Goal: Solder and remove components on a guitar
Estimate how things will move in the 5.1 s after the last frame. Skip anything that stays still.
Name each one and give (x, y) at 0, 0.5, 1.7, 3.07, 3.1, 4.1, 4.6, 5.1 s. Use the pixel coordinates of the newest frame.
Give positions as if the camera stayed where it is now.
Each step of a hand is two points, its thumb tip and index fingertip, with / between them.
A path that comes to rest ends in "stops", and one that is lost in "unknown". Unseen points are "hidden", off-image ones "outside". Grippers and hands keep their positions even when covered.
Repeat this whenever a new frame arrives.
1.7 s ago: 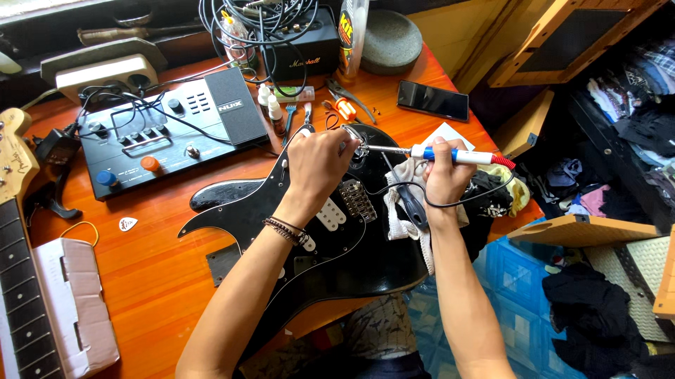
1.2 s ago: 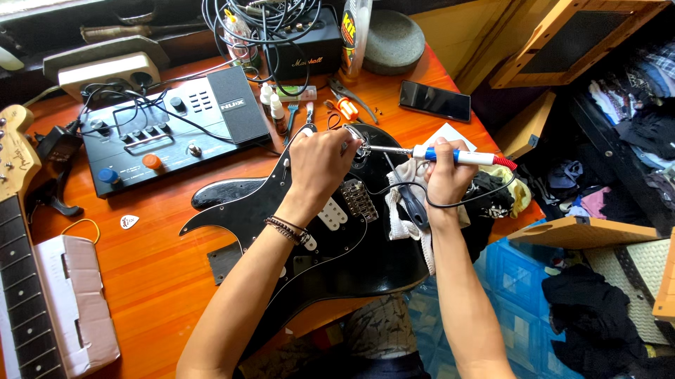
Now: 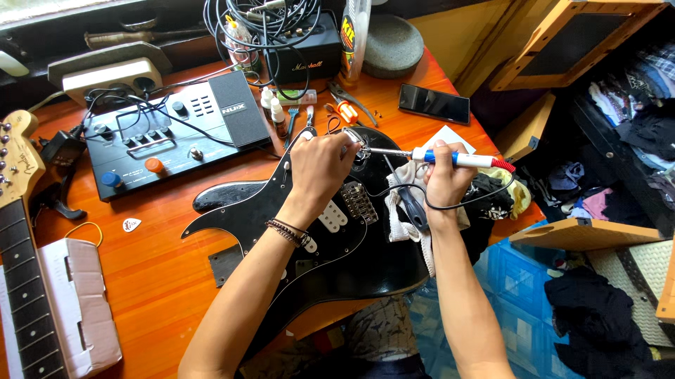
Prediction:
solder wire with red holder: (353, 147) (353, 148) (352, 146) (353, 147) (353, 146) (339, 113) stops
left hand: (352, 145)/(350, 150) (352, 145)/(350, 149) (351, 143)/(348, 148) (350, 142)/(348, 146) (350, 142)/(348, 145) (348, 111)/(343, 116) stops
right hand: (438, 141)/(430, 151) (436, 142)/(430, 151) (439, 137)/(431, 147) (439, 138)/(430, 148) (439, 138)/(430, 148) (455, 141)/(445, 139) (453, 154)/(444, 149) (453, 159)/(442, 152)

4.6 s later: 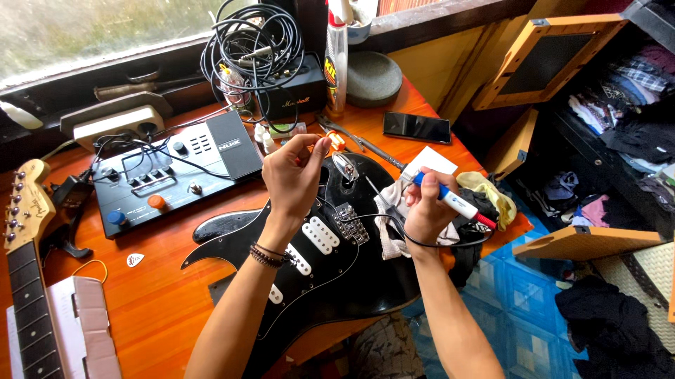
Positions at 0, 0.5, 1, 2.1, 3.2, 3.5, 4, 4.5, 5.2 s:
white and blue soldering iron: (423, 180) (422, 183) (423, 183) (423, 183) (404, 104) (398, 107) (395, 109) (385, 117) (404, 110)
solder wire with red holder: (317, 144) (318, 146) (317, 146) (320, 149) (237, 133) (234, 133) (234, 133) (231, 132) (239, 135)
left hand: (326, 139)/(326, 144) (328, 140)/(328, 145) (328, 140)/(327, 147) (329, 143)/(329, 148) (250, 110)/(259, 117) (247, 108)/(256, 115) (248, 111)/(256, 116) (246, 107)/(256, 113) (254, 110)/(263, 118)
right hand: (430, 173)/(423, 169) (431, 177)/(422, 171) (435, 177)/(426, 171) (437, 176)/(427, 173) (391, 99)/(395, 94) (386, 103)/(388, 97) (383, 107)/(384, 99) (377, 121)/(372, 109) (391, 112)/(396, 100)

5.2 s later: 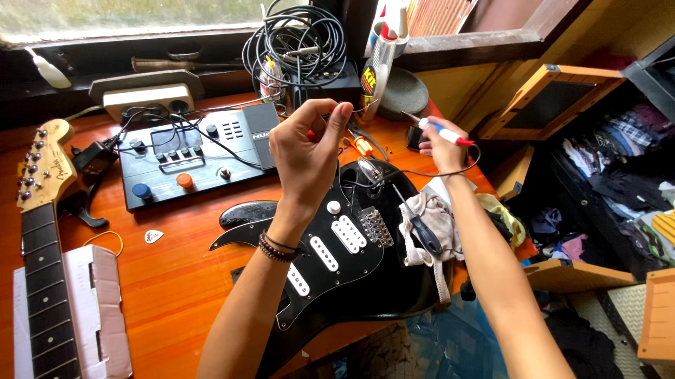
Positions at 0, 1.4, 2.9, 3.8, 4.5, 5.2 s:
white and blue soldering iron: (437, 127) (437, 101) (433, 95) (434, 96) (432, 98) (427, 101)
right hand: (425, 128)/(430, 117) (428, 94)/(428, 96) (429, 91)/(431, 92) (427, 93)/(429, 95) (423, 97)/(424, 97) (417, 108)/(414, 99)

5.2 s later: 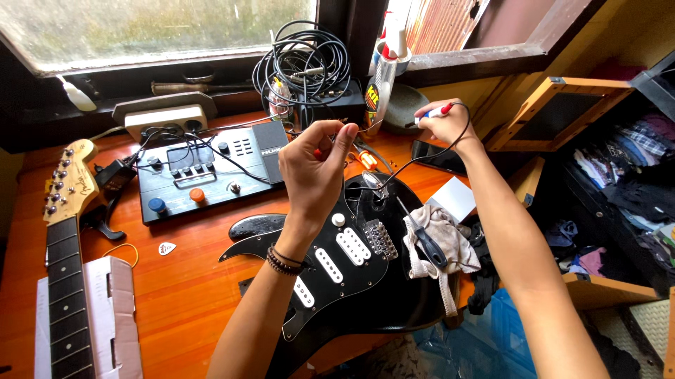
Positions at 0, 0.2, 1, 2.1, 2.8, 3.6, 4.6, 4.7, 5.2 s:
white and blue soldering iron: (428, 116) (428, 118) (434, 122) (440, 122) (462, 210) (453, 220) stops
solder wire with red holder: (329, 143) (329, 144) (334, 145) (336, 145) (347, 153) (365, 166) stops
left hand: (350, 126)/(352, 132) (350, 126)/(353, 133) (354, 129)/(358, 135) (356, 129)/(358, 134) (369, 137)/(368, 145) (383, 160)/(377, 165) stops
right hand: (418, 123)/(415, 114) (419, 127)/(414, 117) (423, 132)/(419, 122) (430, 130)/(427, 122) (477, 205)/(469, 202) (468, 215)/(460, 217) stops

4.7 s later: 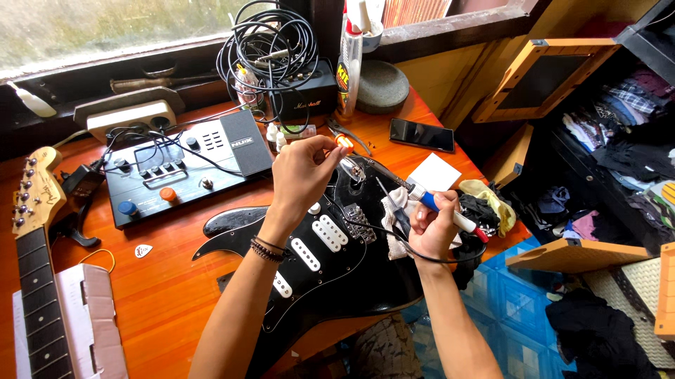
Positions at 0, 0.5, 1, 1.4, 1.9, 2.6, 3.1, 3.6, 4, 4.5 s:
left hand: (344, 146)/(339, 153) (344, 145)/(342, 153) (344, 146)/(342, 154) (345, 148)/(342, 154) (344, 147)/(342, 155) (346, 147)/(341, 155) (347, 149)/(341, 156) (347, 150)/(341, 156) (347, 151)/(340, 158) (337, 159)/(331, 164)

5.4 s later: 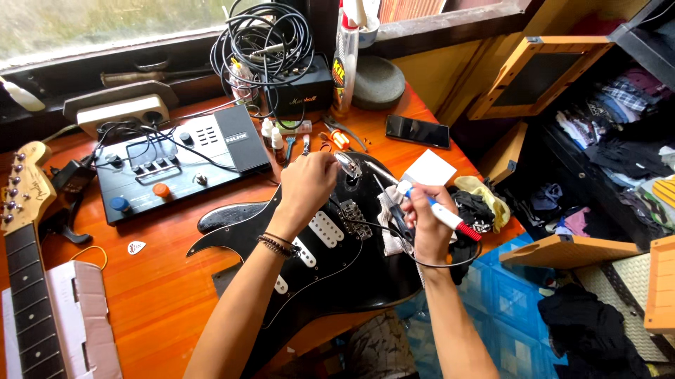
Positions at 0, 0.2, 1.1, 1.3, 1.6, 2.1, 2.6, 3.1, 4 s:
right hand: (414, 189)/(412, 184) (404, 194)/(404, 190) (403, 193)/(406, 185) (407, 195)/(408, 186) (398, 198)/(404, 190) (406, 195)/(408, 197) (402, 195)/(404, 199) (406, 196)/(407, 199) (411, 192)/(410, 197)

